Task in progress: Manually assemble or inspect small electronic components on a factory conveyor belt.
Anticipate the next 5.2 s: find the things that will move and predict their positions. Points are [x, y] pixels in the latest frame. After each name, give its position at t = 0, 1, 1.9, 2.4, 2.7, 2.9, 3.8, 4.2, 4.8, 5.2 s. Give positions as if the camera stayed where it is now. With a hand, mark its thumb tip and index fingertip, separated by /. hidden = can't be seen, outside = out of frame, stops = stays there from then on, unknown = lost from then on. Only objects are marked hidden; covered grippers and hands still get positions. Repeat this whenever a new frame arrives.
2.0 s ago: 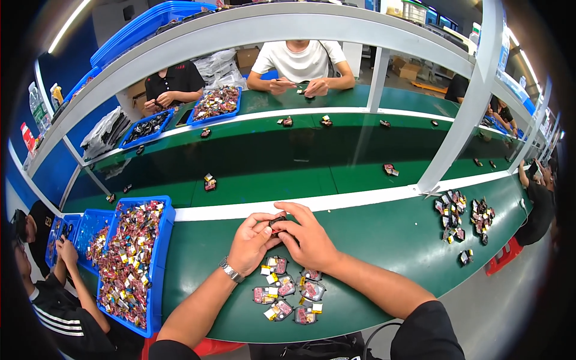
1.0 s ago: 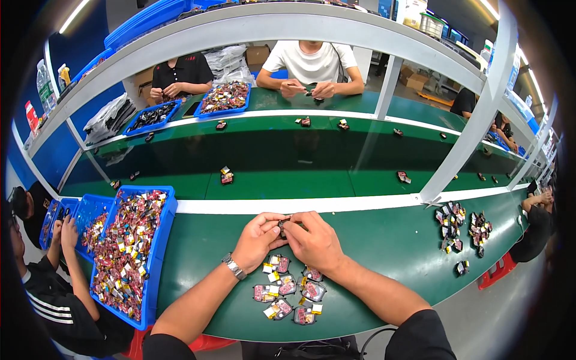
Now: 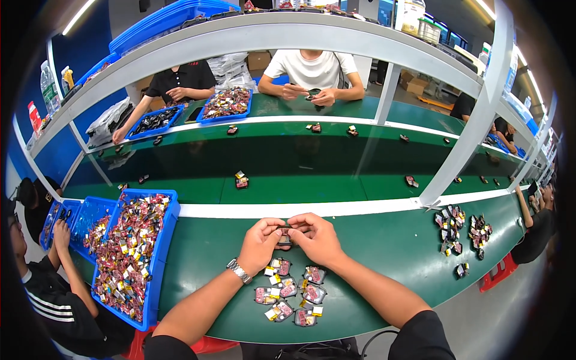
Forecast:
black casing with red circuit board: [284, 237] [312, 199] [347, 180] stops
black casing with red circuit board: [241, 181] [241, 181] [236, 199] [259, 224] [266, 222] [271, 225] [272, 227] [276, 227] [286, 223] [283, 219]
left hand: [280, 230]/[283, 223] [278, 225]/[279, 213] [247, 207]/[251, 204] [271, 223]/[280, 211] [271, 225]/[279, 211] [279, 229]/[284, 213] [280, 235]/[281, 217] [276, 230]/[280, 219] [271, 229]/[275, 218] [269, 225]/[271, 216]
right hand: [291, 230]/[290, 221] [317, 194]/[319, 189] [273, 200]/[278, 182] [290, 229]/[290, 216] [284, 230]/[289, 219] [287, 228]/[290, 219] [287, 232]/[286, 228] [285, 236]/[286, 231] [281, 234]/[277, 228] [277, 234]/[273, 225]

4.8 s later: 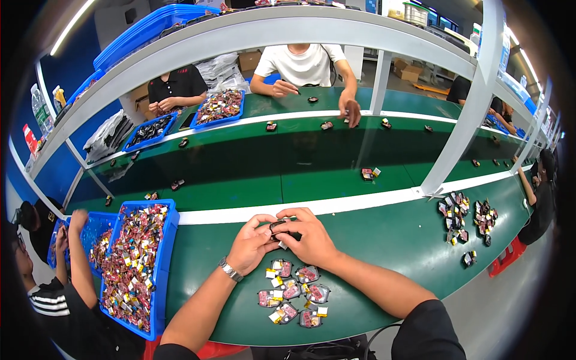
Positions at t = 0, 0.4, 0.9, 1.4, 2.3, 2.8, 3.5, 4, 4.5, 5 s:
right hand: [281, 236]/[276, 229] [277, 236]/[272, 228] [281, 235]/[276, 227] [277, 234]/[272, 226] [281, 229]/[274, 223] [283, 230]/[277, 221] [284, 231]/[281, 225] [284, 227]/[281, 223] [284, 229]/[282, 224] [282, 226]/[282, 218]

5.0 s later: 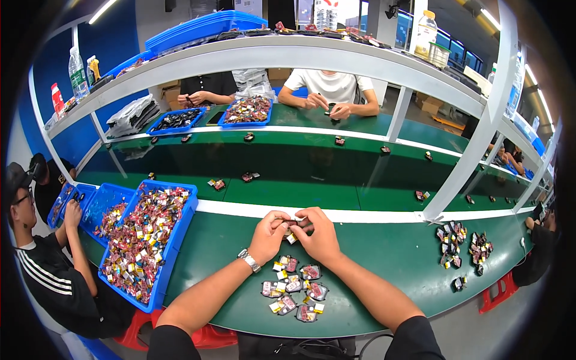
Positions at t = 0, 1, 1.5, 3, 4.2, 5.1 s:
black casing with red circuit board: [292, 226] [325, 198] [377, 199] stops
black casing with red circuit board: [249, 176] [272, 180] [297, 234] [292, 257] [304, 252] [302, 259]
left hand: [286, 225]/[288, 218] [269, 189]/[265, 172] [293, 245]/[301, 219] [292, 225]/[293, 205] [285, 226]/[290, 206] [289, 236]/[293, 211]
right hand: [295, 227]/[296, 219] [316, 197]/[317, 187] [303, 238]/[301, 229] [334, 239]/[332, 234] [325, 226]/[324, 219] [302, 233]/[299, 225]

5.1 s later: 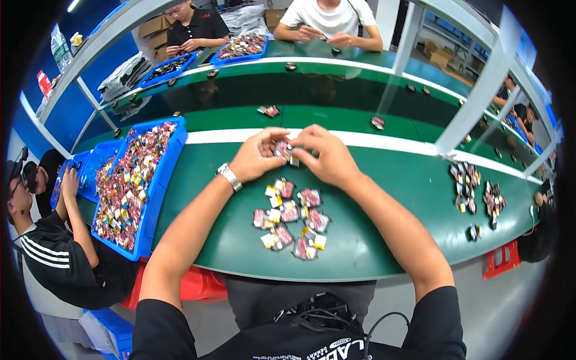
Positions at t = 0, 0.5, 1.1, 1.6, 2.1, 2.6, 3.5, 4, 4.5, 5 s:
black casing with red circuit board: [284, 149] [268, 128] [277, 128] [279, 128] [282, 128] [282, 126] [280, 127] [279, 121] [277, 124] [279, 127]
left hand: [284, 160]/[288, 132] [284, 164]/[291, 139] [283, 164]/[291, 150] [280, 165]/[286, 152] [283, 165]/[287, 157] [280, 165]/[288, 153] stops
right hand: [298, 153]/[294, 144] [296, 159]/[286, 147] [297, 166]/[293, 158] [295, 161]/[293, 156] [293, 168]/[293, 162] [293, 166]/[289, 159] [295, 165]/[290, 156] [294, 160]/[288, 152] [295, 159]/[292, 150] [297, 158]/[294, 152]

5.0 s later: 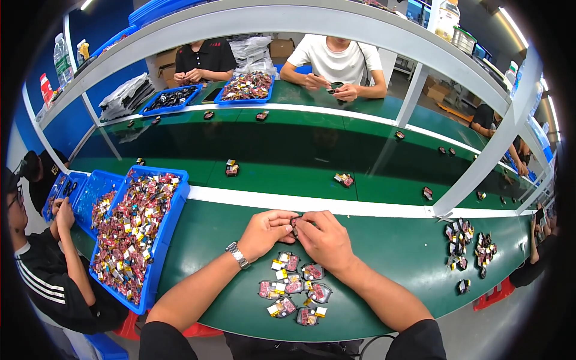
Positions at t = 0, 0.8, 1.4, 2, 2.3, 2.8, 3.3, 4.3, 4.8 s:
black casing with red circuit board: [295, 225] [311, 193] [330, 178] stops
black casing with red circuit board: [345, 179] [345, 179] [362, 178] [295, 229] [294, 226] [295, 229] stops
left hand: [289, 227]/[295, 216] [295, 186]/[296, 182] [292, 185]/[292, 179] [289, 227]/[297, 214] [290, 229]/[296, 215] [290, 233]/[296, 217] [291, 236]/[298, 222] [287, 232]/[293, 220] [286, 231]/[290, 219]
right hand: [302, 229]/[300, 224] [353, 189]/[365, 172] [353, 186]/[363, 167] [302, 234]/[298, 220] [304, 233]/[301, 224] [304, 237]/[302, 232] [303, 242]/[303, 239] [297, 237]/[293, 230] [295, 236]/[293, 228]

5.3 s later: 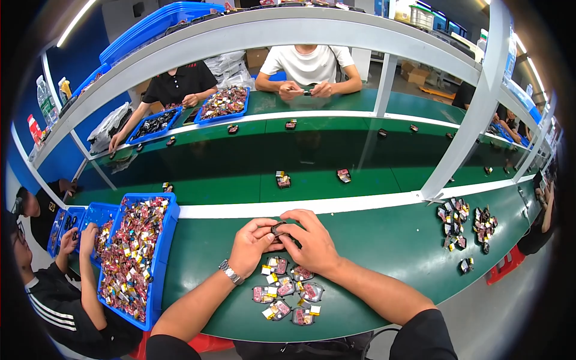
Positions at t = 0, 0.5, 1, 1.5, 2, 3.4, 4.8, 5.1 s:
black casing with red circuit board: [279, 230] [277, 231] [279, 227] [274, 191] [321, 181] stops
black casing with red circuit board: [283, 180] [283, 180] [283, 180] [283, 180] [283, 180] [280, 232] stops
left hand: [272, 235]/[275, 223] [273, 235]/[278, 223] [273, 232]/[275, 220] [267, 223]/[264, 205] [273, 228]/[277, 220] [279, 238]/[284, 223] [275, 234]/[280, 225] [275, 236]/[279, 227]
right hand: [286, 238]/[284, 230] [286, 238]/[282, 232] [284, 241]/[281, 227] [275, 196]/[278, 188] [313, 189]/[324, 173] [291, 243]/[288, 237] [285, 242]/[281, 234] [283, 242]/[280, 234]

